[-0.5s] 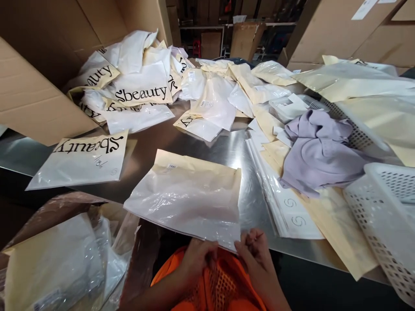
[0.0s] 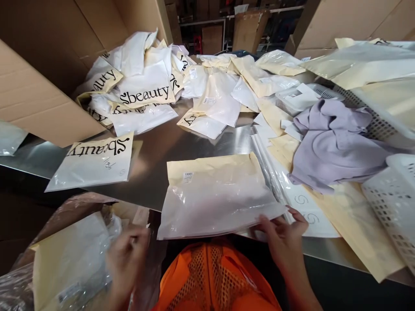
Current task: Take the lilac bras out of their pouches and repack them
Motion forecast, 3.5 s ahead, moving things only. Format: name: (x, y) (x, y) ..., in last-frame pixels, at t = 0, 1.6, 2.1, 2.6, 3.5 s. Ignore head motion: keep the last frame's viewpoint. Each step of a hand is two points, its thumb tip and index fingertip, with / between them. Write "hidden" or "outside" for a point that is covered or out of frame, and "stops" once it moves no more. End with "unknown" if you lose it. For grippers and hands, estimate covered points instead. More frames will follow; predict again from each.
frosted pouch with cream edge: (217, 197) (219, 211) (215, 192) (204, 213) (204, 213)
left hand: (164, 231)/(161, 236) (223, 166)/(210, 170) (227, 224)/(226, 222) (164, 234)/(173, 236) unknown

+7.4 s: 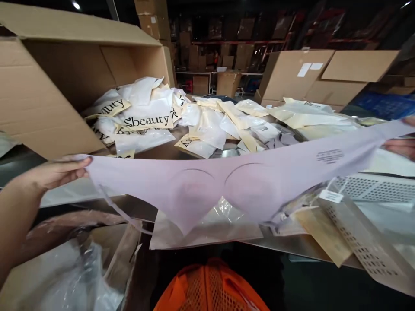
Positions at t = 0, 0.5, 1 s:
left hand: (97, 149)/(99, 165) (148, 160)/(151, 166) (206, 153)/(215, 163)

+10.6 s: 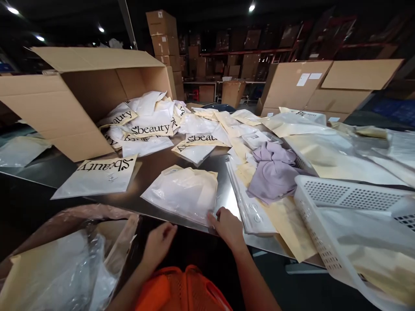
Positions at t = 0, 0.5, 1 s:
frosted pouch with pale garment: (182, 194) (184, 196) (208, 202)
left hand: (176, 223)/(173, 231) (205, 225)/(203, 242) (139, 209)/(135, 217)
right hand: (210, 212)/(216, 216) (205, 223)/(208, 229) (240, 214)/(256, 218)

